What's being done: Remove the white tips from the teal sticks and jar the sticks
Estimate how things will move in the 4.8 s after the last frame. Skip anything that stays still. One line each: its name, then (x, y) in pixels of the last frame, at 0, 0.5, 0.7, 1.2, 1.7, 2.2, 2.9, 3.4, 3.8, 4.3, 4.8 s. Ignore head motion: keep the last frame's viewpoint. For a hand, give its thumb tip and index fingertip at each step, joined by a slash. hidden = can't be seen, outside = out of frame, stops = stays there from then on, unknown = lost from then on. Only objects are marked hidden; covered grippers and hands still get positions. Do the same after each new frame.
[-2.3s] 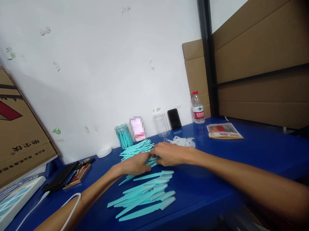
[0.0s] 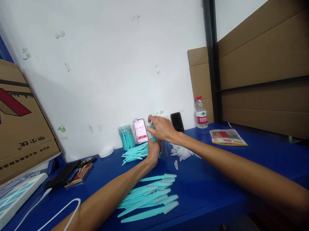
bunch of teal sticks: (154, 136) (157, 140) (157, 136) (151, 145) (148, 143) (148, 143) (150, 146) (153, 145) (152, 144) (151, 143) (138, 141)
left hand: (163, 138)/(160, 145) (168, 141)/(161, 146) (167, 141)/(161, 141) (160, 144)/(155, 155) (151, 145)/(148, 155) (148, 146)/(149, 151) (151, 149)/(147, 160) (153, 150)/(151, 159) (152, 149)/(151, 157) (150, 147)/(149, 156) (137, 142)/(134, 153)
right hand: (149, 126)/(148, 122) (144, 131)/(154, 136) (150, 124)/(160, 130) (152, 127)/(161, 135) (151, 127)/(155, 135) (155, 132)/(156, 138) (155, 131)/(160, 140) (156, 132)/(164, 140) (156, 132)/(162, 141) (156, 129)/(165, 137) (179, 108)/(182, 120)

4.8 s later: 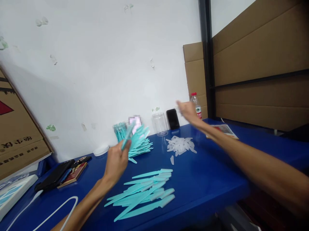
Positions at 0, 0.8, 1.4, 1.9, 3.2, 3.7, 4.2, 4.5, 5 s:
bunch of teal sticks: (134, 138) (134, 140) (131, 143) (131, 133) (152, 144) (155, 146) (156, 143) (141, 138) (131, 139)
left hand: (133, 139)/(130, 150) (131, 142)/(132, 144) (122, 147)/(127, 146) (138, 135)/(129, 145) (159, 146)/(153, 159) (157, 146)/(155, 157) (157, 143)/(155, 155) (142, 139)/(139, 151) (130, 141)/(127, 144)
right hand: (175, 104)/(178, 116) (168, 138)/(177, 139) (169, 139)/(176, 139) (166, 138)/(174, 137) (148, 128)/(145, 129) (150, 129)/(156, 139) (150, 124)/(161, 136) (182, 100)/(187, 112) (170, 135)/(178, 138)

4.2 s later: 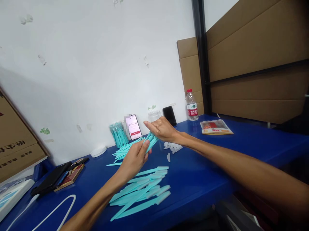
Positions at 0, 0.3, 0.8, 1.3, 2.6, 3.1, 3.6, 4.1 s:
bunch of teal sticks: (150, 142) (135, 137) (127, 139) hidden hidden hidden hidden hidden
bunch of teal sticks: (141, 192) (141, 192) (141, 192) (141, 192) (146, 185) (144, 189) (145, 186) (145, 184)
small white tip: (168, 157) (168, 157) (168, 157) (168, 157) (175, 154) (172, 156) stops
left hand: (151, 141)/(150, 154) (136, 139)/(134, 151) (126, 141)/(123, 144) (126, 146)/(125, 147) (134, 201)/(140, 173) (123, 208)/(125, 169) (130, 203)/(139, 183) (138, 194)/(140, 190)
right hand: (144, 123)/(156, 134) (176, 97)/(182, 109) (166, 133)/(174, 135) (166, 134)/(172, 134) (170, 151)/(168, 155) (168, 211)/(159, 168) (160, 195)/(155, 175) (160, 182)/(157, 179)

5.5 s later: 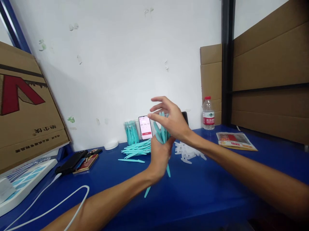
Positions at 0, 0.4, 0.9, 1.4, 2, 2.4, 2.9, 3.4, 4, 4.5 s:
bunch of teal sticks: (163, 137) (166, 149) (166, 139) (148, 142) (154, 149) (139, 142) (140, 146) (146, 142) (151, 144) (151, 143)
single teal stick with white tip: hidden hidden hidden (154, 177) (154, 177) (154, 177) (151, 168) hidden hidden hidden
left hand: (177, 134)/(169, 142) (181, 150)/(177, 153) (180, 142)/(176, 147) unknown
right hand: (149, 116)/(149, 103) (151, 131)/(156, 143) (155, 133)/(153, 124) (148, 132)/(137, 127) (154, 135)/(156, 141) (158, 132)/(158, 137) (167, 164)/(166, 164) (153, 133)/(152, 131) (153, 129)/(156, 134) (154, 133)/(157, 136)

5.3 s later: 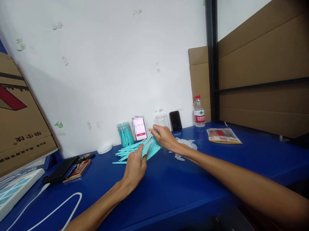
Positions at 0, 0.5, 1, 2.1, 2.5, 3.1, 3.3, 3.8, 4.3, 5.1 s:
bunch of teal sticks: (150, 147) (149, 146) (150, 146) (151, 147) (156, 150) (157, 154) (161, 149) (170, 132) (165, 138) (153, 145)
small bunch of teal sticks: hidden hidden hidden hidden (137, 141) (133, 144) (135, 146) (153, 166) (151, 171) (151, 171)
left hand: (146, 151)/(148, 151) (145, 150)/(148, 148) (147, 150)/(149, 150) (151, 147)/(148, 153) (145, 141)/(143, 149) (144, 141)/(145, 149) (146, 145)/(147, 147) (154, 174)/(152, 165) (150, 153)/(149, 152) (155, 145)/(153, 155)
right hand: (150, 129)/(154, 135) (151, 129)/(153, 134) (151, 131)/(149, 138) (151, 132)/(161, 138) (155, 131)/(165, 133) (154, 134)/(164, 134) (157, 131)/(168, 130) (170, 118)/(179, 120) (163, 122)/(174, 123) (150, 127)/(161, 134)

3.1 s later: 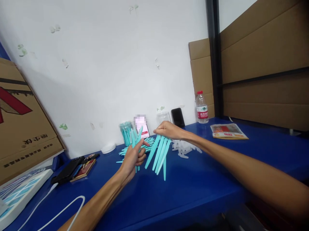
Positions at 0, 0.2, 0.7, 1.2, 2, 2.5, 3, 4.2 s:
bunch of teal sticks: (160, 152) (164, 148) (173, 130) (168, 136) (156, 144) (155, 144) stops
small bunch of teal sticks: (136, 143) (138, 146) (156, 165) (155, 170) stops
left hand: (147, 140)/(148, 147) (149, 143)/(150, 146) (158, 172)/(156, 163) (153, 152)/(152, 150) (157, 144)/(157, 154) (155, 144)/(151, 154) (154, 146)/(150, 156) (152, 147)/(150, 158)
right hand: (156, 133)/(167, 132) (159, 130)/(170, 128) (172, 115)/(181, 118) (166, 120)/(176, 121) (153, 126)/(163, 132) (151, 128)/(154, 132) (151, 130)/(155, 136) (151, 130)/(161, 137)

